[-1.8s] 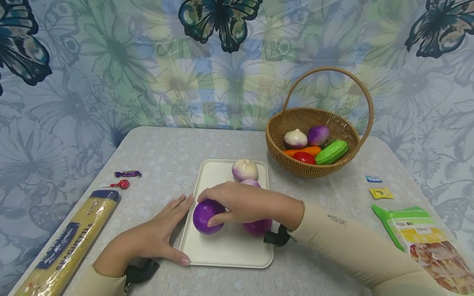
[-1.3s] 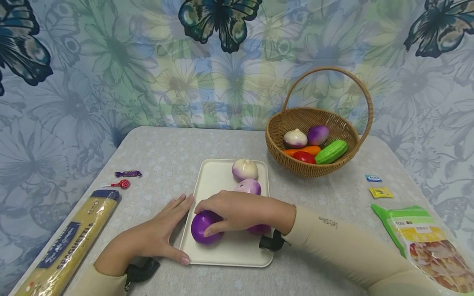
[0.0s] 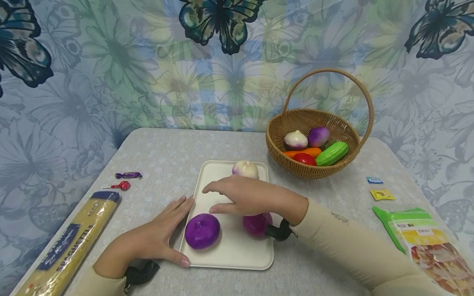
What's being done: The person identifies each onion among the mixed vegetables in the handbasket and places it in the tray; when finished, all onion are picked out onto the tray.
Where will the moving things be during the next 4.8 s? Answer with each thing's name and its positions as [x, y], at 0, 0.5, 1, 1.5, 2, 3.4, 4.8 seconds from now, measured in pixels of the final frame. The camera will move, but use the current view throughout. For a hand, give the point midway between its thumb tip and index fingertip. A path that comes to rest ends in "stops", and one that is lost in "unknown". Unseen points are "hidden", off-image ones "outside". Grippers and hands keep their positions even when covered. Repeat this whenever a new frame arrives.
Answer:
right hand: [201, 201] [221, 162] [255, 127] [278, 115] [292, 111] [283, 129] [286, 138]

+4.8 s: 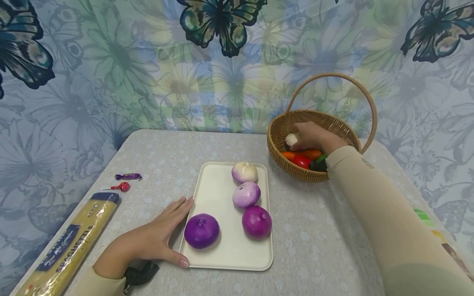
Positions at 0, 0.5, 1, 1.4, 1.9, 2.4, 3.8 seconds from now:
white and purple onion: [295, 141] [295, 140] [293, 134] [289, 128] [275, 127] [256, 137] [214, 199]
right hand: [285, 139] [284, 140] [282, 135] [278, 129] [264, 128] [246, 139] [205, 203]

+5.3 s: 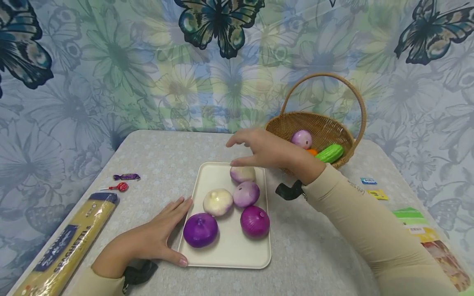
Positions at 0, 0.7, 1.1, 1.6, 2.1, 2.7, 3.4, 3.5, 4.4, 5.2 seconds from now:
light purple onion: [301, 140] [301, 140] [301, 140] [301, 140] [301, 140] [301, 140] [300, 139] [300, 139] [300, 132] [281, 127]
right hand: [224, 157] [277, 112] [290, 105] [288, 112] [287, 123] [287, 131] [289, 139] [289, 139] [289, 132] [268, 128]

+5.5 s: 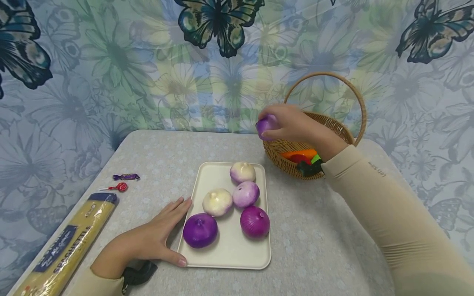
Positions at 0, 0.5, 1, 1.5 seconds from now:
light purple onion: [268, 127] [238, 146] [216, 167] [211, 173]
right hand: [255, 129] [227, 146] [205, 168] [201, 174]

